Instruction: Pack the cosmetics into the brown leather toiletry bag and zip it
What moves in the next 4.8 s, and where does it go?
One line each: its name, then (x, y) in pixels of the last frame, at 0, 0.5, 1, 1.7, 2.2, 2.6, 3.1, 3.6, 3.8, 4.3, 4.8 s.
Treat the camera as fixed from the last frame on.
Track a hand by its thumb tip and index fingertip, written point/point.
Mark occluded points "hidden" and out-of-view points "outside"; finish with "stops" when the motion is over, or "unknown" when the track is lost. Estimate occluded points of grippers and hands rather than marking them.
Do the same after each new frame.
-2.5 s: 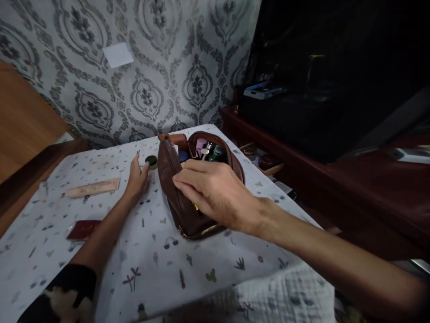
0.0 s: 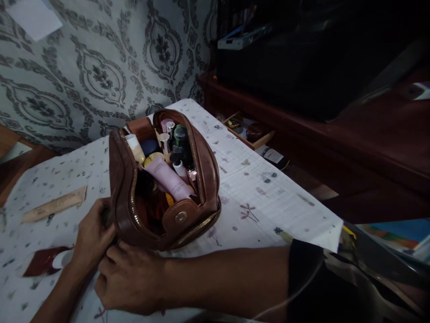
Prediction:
small jar with dark green lid: (107, 216) (102, 235) (94, 261) (83, 267) (77, 274) outside (74, 207) (125, 181) (133, 188) (143, 189) (142, 191)
left hand: (117, 213)/(113, 207) (95, 234)/(109, 218) unknown
right hand: (104, 280)/(112, 279) (99, 264)/(99, 260) (102, 264)/(95, 238) (94, 275)/(92, 247) (93, 284)/(77, 252) outside/(13, 301) (99, 224)/(75, 162) (137, 198)/(129, 164) (146, 195)/(130, 183) (149, 203)/(151, 190) (149, 200)/(145, 190)

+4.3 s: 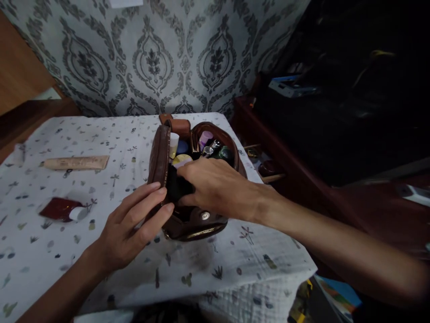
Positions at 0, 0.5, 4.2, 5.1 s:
left hand: (154, 211)/(170, 210) (157, 213)/(173, 211) (73, 197)/(80, 187) (43, 157)/(36, 155)
right hand: (179, 197)/(182, 187) (177, 194)/(176, 184) (132, 270)/(100, 263) (107, 233)/(97, 235)

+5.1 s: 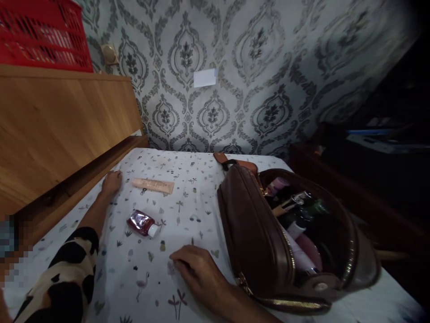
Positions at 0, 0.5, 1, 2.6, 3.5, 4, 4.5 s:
slim white tube with red ring: hidden hidden hidden (183, 168) (201, 170) hidden hidden
left hand: (127, 175)/(122, 172) (133, 169)/(134, 166) (160, 168)/(157, 165) (184, 171)/(188, 170) (199, 170)/(196, 166) unknown

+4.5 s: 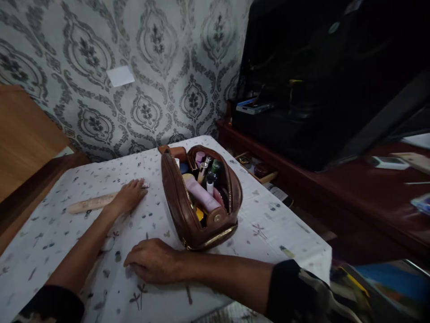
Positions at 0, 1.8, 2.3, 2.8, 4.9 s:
slim white tube with red ring: hidden (130, 283) (141, 273) (237, 176) hidden
right hand: (131, 268)/(124, 266) (152, 275)/(146, 268) (150, 281)/(144, 260) (243, 176)/(244, 167) unknown

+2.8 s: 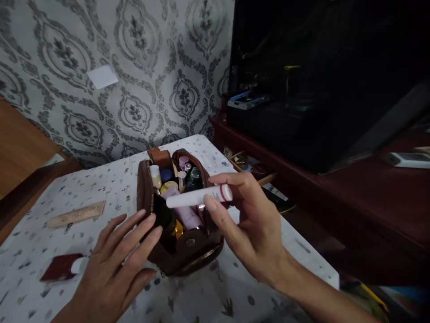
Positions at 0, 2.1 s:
left hand: (148, 260)/(162, 231) (154, 179)/(158, 184)

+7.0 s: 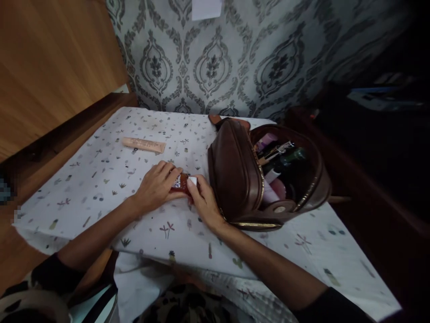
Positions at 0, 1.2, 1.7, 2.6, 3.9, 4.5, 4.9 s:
red bottle with white cap: (180, 183) (174, 188) (170, 195) (171, 193) (174, 188) (178, 183) (168, 185)
left hand: (188, 192)/(181, 173) (150, 148)/(171, 160) (149, 147)/(163, 167) (135, 141)/(153, 161) (141, 137)/(154, 158) (155, 133)/(163, 155) (148, 130)/(156, 153)
right hand: (185, 181)/(186, 187) (172, 200)/(173, 180) (165, 209)/(169, 192) (165, 204)/(169, 191) (168, 203)/(175, 183) (175, 193)/(178, 184) (178, 185)/(172, 189)

